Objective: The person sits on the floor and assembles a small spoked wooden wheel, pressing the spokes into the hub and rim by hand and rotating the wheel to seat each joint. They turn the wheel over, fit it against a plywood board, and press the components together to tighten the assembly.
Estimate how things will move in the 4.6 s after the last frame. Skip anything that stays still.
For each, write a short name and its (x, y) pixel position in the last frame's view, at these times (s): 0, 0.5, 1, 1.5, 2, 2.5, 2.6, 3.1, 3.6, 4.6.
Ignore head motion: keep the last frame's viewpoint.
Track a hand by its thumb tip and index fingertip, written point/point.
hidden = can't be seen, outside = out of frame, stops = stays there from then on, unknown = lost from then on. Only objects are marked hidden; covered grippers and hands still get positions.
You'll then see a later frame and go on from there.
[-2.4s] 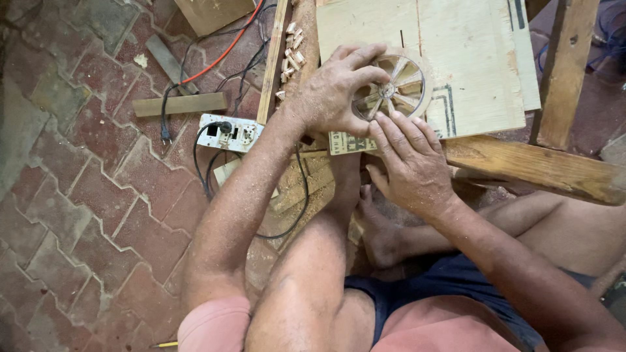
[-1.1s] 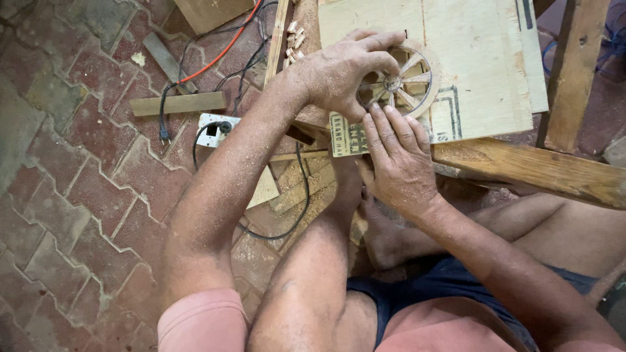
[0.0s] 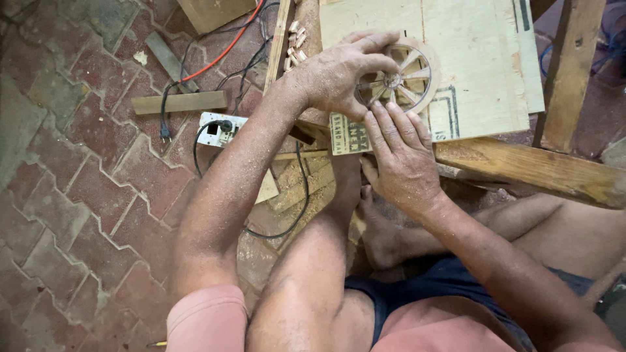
spoked wooden wheel: (393, 80) (391, 79) (390, 83) (394, 78) (403, 73) (413, 67) (415, 66) (424, 60) stops
left hand: (358, 113)/(393, 70) (373, 114)/(383, 76) (366, 126)/(379, 86) (365, 116)/(379, 85) (377, 119)/(389, 78) (377, 108)/(401, 68) (379, 105)/(404, 67) (385, 109)/(408, 63) (392, 106)/(406, 63) (390, 98)/(388, 79)
right hand: (365, 159)/(369, 112) (367, 159)/(371, 111) (481, 80)/(483, 61) (438, 65)/(432, 61) (457, 80)/(442, 62) (458, 94)/(456, 69) (460, 95)/(458, 68) (461, 98)/(464, 62) (462, 94)/(466, 58) (459, 93)/(458, 57)

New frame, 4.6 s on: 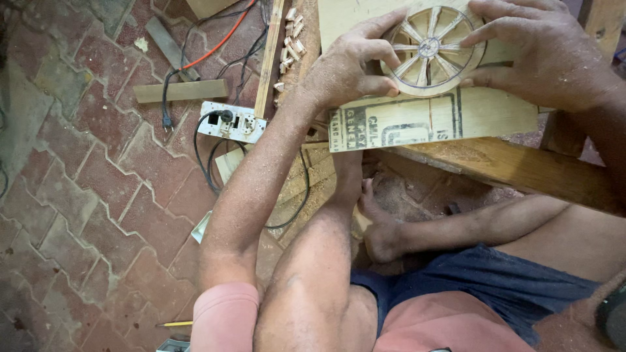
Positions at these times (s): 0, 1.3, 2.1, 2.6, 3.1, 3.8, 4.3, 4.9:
spoked wooden wheel: (428, 48) (424, 48) (419, 49) (418, 48) (415, 50) (417, 49) (419, 49) (421, 44)
left hand: (392, 92)/(390, 70) (387, 90)/(385, 69) (381, 92)/(380, 70) (377, 90)/(380, 68) (374, 91)/(376, 68) (372, 89)/(376, 68) (371, 88)/(378, 67) (367, 77)/(382, 55)
right hand: (469, 87)/(470, 47) (465, 83)/(466, 46) (458, 90)/(464, 50) (456, 89)/(464, 50) (451, 92)/(459, 52) stops

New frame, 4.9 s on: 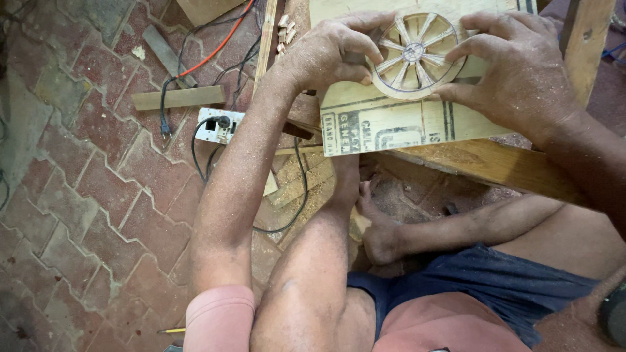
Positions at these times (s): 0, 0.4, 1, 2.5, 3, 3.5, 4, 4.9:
left hand: (362, 84)/(376, 64) (363, 84)/(376, 64) (367, 92)/(376, 74) (374, 98)/(376, 81) (374, 104)/(379, 82) (381, 102)/(381, 80) stops
right hand: (442, 100)/(456, 61) (440, 98)/(457, 58) (446, 96)/(458, 57) (455, 84)/(453, 48) (445, 83)/(445, 49) (446, 84)/(446, 48) (447, 78)/(446, 36) (446, 78)/(440, 40)

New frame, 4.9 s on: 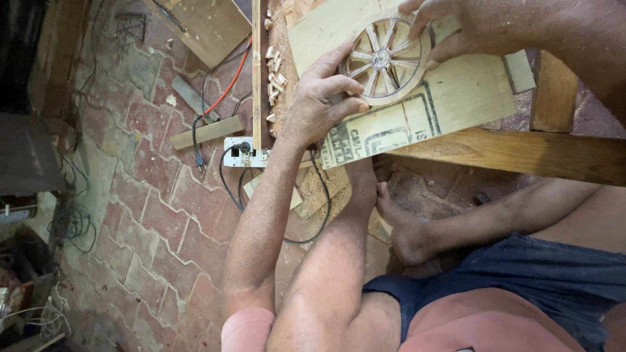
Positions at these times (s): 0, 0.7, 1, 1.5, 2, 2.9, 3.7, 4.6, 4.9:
spoked wooden wheel: (381, 60) (384, 60) (384, 62) (381, 63) (380, 64) (380, 66) (379, 66) (385, 57) (417, 136)
left hand: (364, 111)/(358, 91) (366, 112)/(359, 94) (366, 113)/(359, 95) (362, 113)/(357, 93) (358, 113)/(355, 92) (351, 112)/(353, 92) (348, 110)/(351, 90) (352, 112)/(346, 90) (366, 188)/(362, 168)
right hand: (426, 68)/(411, 33) (427, 66)/(410, 31) (431, 66)/(415, 31) (428, 67)/(409, 33) (425, 75)/(415, 43) (424, 84)/(414, 52) (420, 93)/(417, 59) (445, 84)/(438, 32) (482, 157)/(494, 75)

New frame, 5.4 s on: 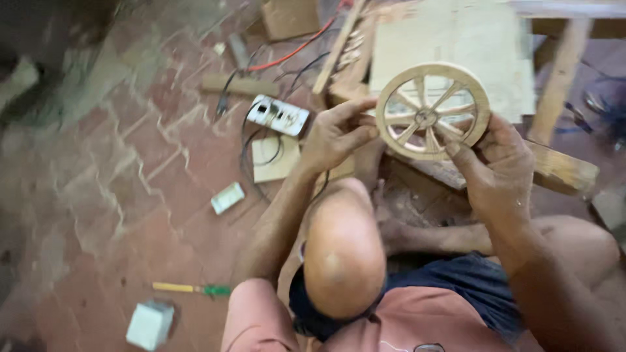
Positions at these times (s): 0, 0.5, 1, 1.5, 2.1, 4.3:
spoked wooden wheel: (429, 113) (354, 147) (356, 156) (351, 183) (342, 185) (255, 199)
left hand: (375, 130)/(378, 96) (312, 162)/(313, 141) (308, 164)/(314, 153) (331, 200)/(325, 179) (326, 195)/(325, 186) (245, 202)/(245, 198)
right hand: (450, 143)/(462, 117) (369, 166)/(373, 157) (371, 182)/(370, 174) (368, 201)/(364, 195) (408, 147)/(409, 150) (254, 157)/(252, 143)

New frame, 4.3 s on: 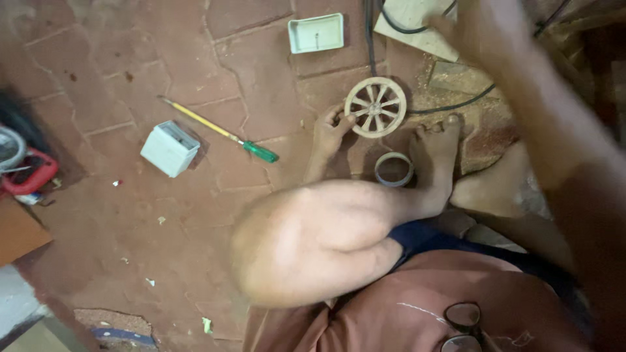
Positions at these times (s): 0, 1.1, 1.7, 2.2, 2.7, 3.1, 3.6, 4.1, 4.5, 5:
spoked wooden wheel: (376, 108) outside outside outside outside outside outside outside outside outside
left hand: (360, 107)/(357, 91) outside outside outside outside outside outside outside outside outside
right hand: (426, 43)/(440, 5) outside outside outside outside outside outside outside outside outside

